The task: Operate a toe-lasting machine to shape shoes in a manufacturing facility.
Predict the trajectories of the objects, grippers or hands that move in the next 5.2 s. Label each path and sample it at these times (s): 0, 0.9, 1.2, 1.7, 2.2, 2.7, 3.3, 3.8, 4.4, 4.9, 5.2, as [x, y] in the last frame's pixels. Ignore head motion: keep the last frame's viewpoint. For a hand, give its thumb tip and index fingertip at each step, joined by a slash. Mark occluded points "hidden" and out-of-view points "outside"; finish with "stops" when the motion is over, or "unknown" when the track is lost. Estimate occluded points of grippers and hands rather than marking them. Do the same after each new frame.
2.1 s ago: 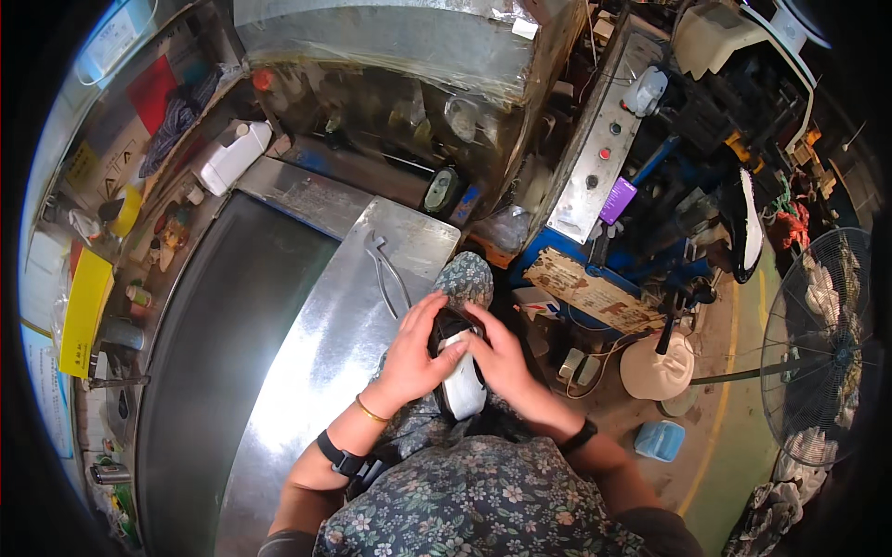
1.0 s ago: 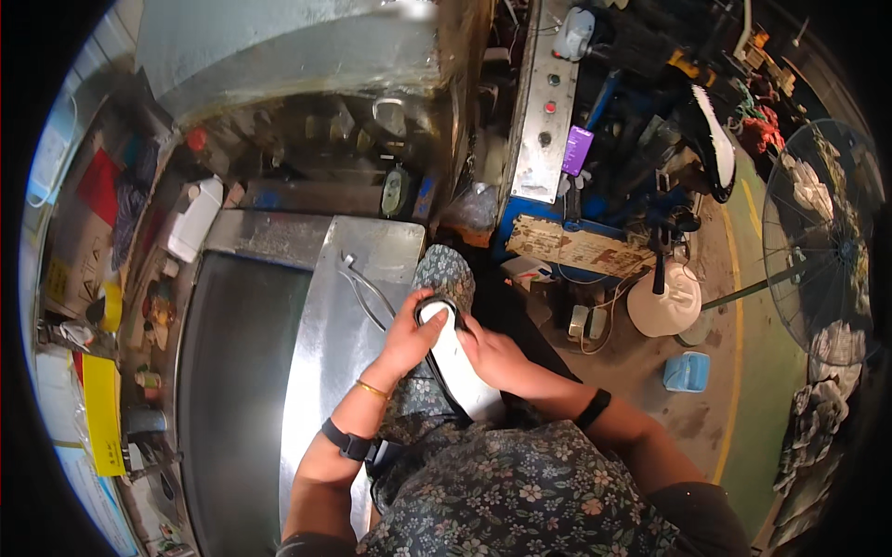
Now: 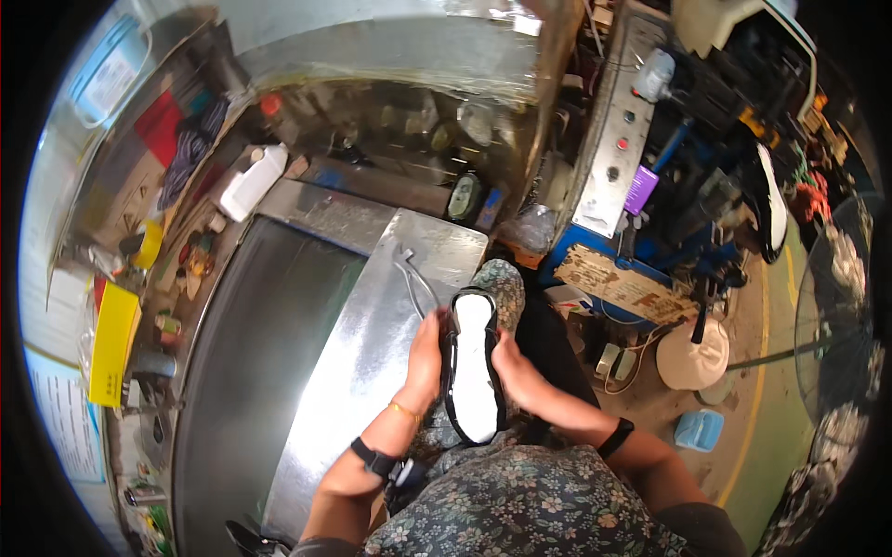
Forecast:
black shoe with white insole: [472, 368] [461, 358] [350, 345] [361, 353] [361, 353] [361, 353] [373, 356] [727, 223] [767, 194] [758, 185] [758, 180]
black shoe with white insole: [768, 202] [768, 202] [768, 202] [751, 198] [472, 356] [455, 358] [390, 180] stops
left hand: [429, 314]/[451, 313] [458, 397]/[456, 361] [378, 392]/[350, 360] [466, 398]/[458, 372] [446, 293]/[464, 305] [374, 364]/[365, 348] [351, 337]/[348, 337] [482, 394]/[486, 374] [475, 364]/[481, 358] stops
right hand: [496, 344]/[492, 328] [474, 267]/[467, 264] [694, 215]/[696, 212] [725, 252]/[757, 225] [539, 397]/[538, 311] [511, 350]/[493, 337] [392, 370]/[396, 325] [723, 269]/[737, 229] [762, 203]/[771, 183] [748, 205]/[757, 181] [740, 213]/[757, 179]

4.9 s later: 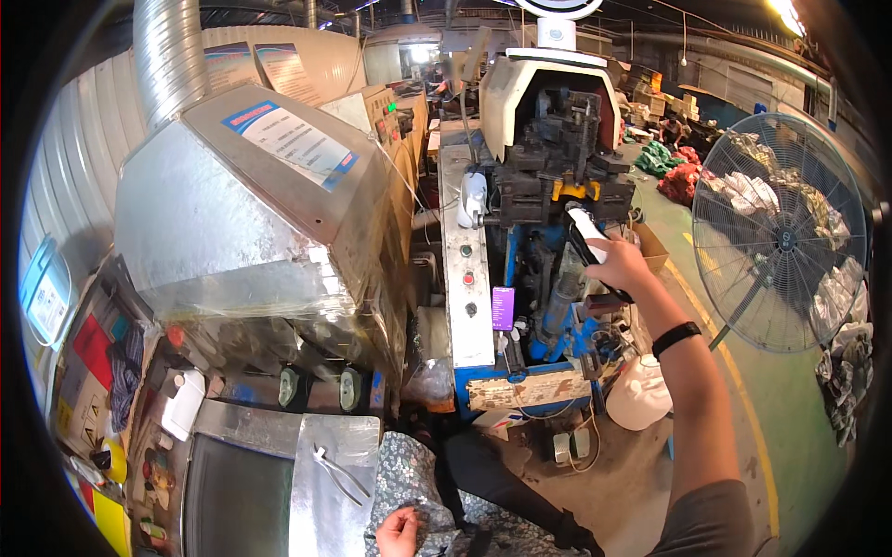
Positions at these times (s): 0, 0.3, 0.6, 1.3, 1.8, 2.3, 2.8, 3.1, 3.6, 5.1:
black shoe with white insole: [592, 248] [590, 244] [585, 245] hidden hidden hidden hidden hidden hidden outside
left hand: [411, 515]/[417, 511] [407, 512]/[415, 510] [406, 513]/[414, 513] outside outside/[508, 519] [535, 549]/[539, 551] [516, 546]/[521, 549] [486, 529]/[502, 522] [419, 542]/[425, 532] [398, 537]/[393, 523]

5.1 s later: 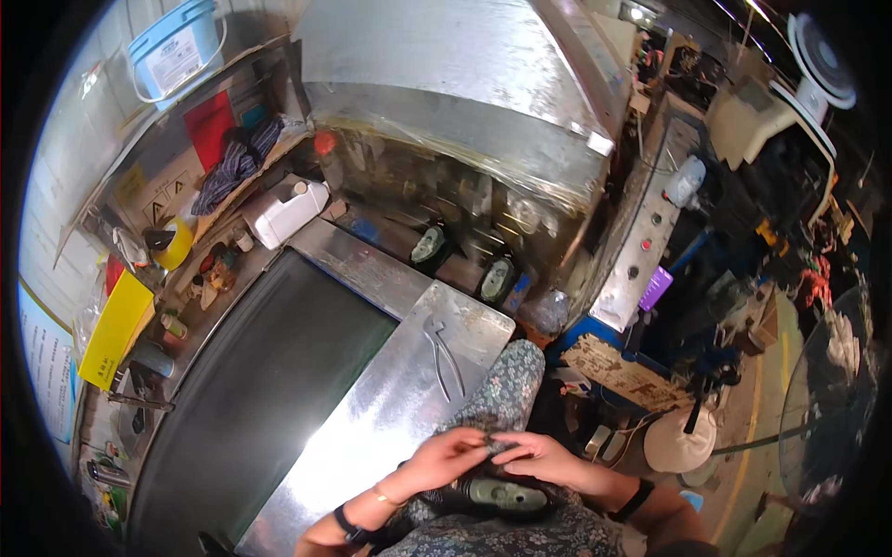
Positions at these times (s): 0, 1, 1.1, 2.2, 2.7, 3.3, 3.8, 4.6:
black shoe with white insole: [488, 493] [409, 232] stops
black shoe with white insole: [215, 546] [215, 546] [215, 546] [215, 546] [215, 546] [259, 550] [338, 505] [535, 470]
left hand: [481, 455]/[484, 438] [363, 427]/[351, 408] [363, 428]/[351, 409] unknown
right hand: [507, 471]/[495, 439] [391, 411]/[385, 398] [418, 437]/[411, 426] [461, 454]/[456, 445] [475, 452]/[466, 445] [471, 449]/[460, 442] [429, 433]/[423, 390] [517, 439]/[533, 407]

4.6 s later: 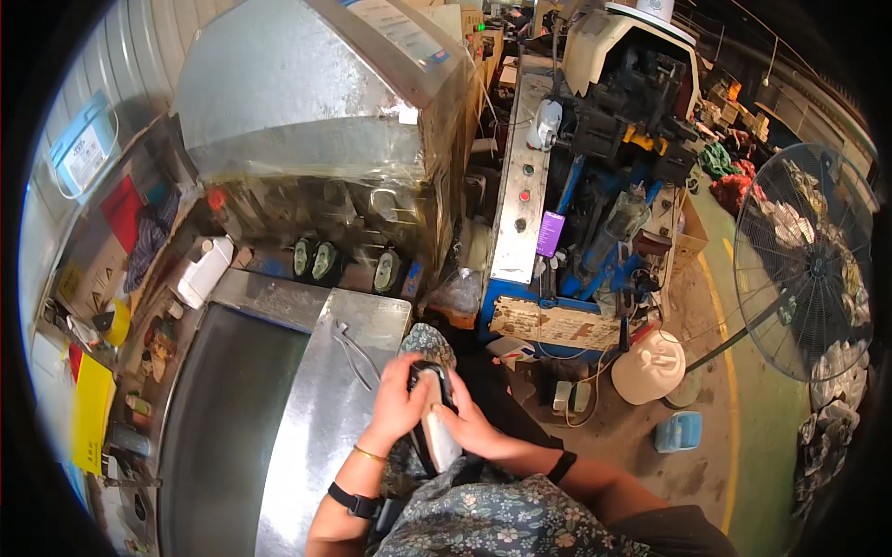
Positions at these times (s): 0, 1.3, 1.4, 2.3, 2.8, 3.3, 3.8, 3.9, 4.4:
black shoe with white insole: [435, 418] [409, 428] [401, 424] [411, 425] [447, 341] [664, 197] [653, 191] [659, 190] [635, 146]
left hand: [425, 380]/[419, 356] [394, 382]/[381, 398] [390, 390]/[373, 401] [400, 360]/[414, 367] [377, 395]/[377, 380] [425, 431]/[425, 419] [427, 429]/[427, 420] [427, 428]/[428, 421] [274, 515]/[271, 513]
right hand: [436, 405]/[443, 371] [416, 416]/[428, 387] [410, 410]/[420, 385] [412, 346]/[409, 346] [480, 378]/[471, 333] [652, 208]/[659, 183] [637, 221]/[649, 189] [638, 220]/[650, 188] [611, 175]/[616, 149]

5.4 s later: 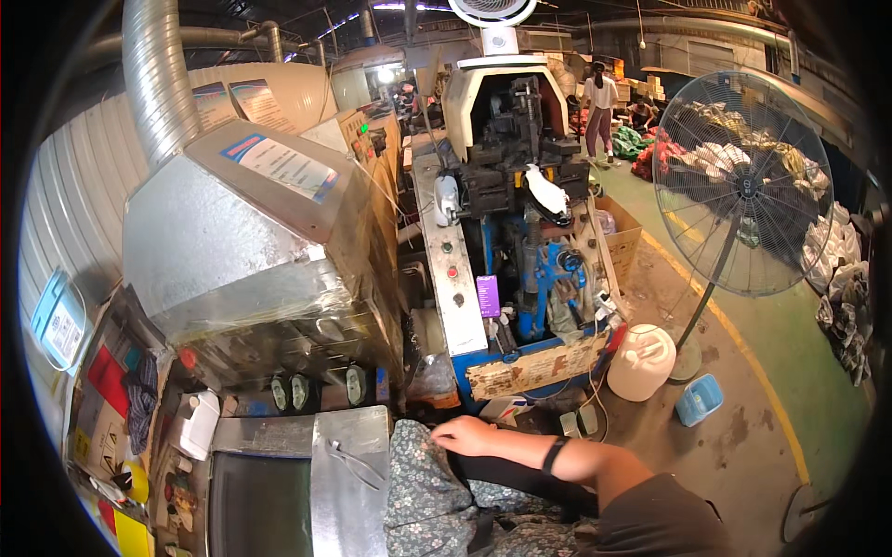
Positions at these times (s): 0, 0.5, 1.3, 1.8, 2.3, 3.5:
black shoe with white insole: hidden [392, 476] [424, 496] [442, 499] [426, 499] [423, 496]
left hand: [291, 467]/[290, 450] [352, 485]/[380, 459] [388, 471]/[375, 457] [406, 476]/[394, 464] [386, 482]/[397, 478] [411, 490]/[385, 471]
right hand: [438, 443]/[433, 440] [410, 471]/[396, 431] [425, 477]/[424, 473] [419, 482]/[428, 481] [417, 479]/[418, 465] [388, 434]/[382, 443]

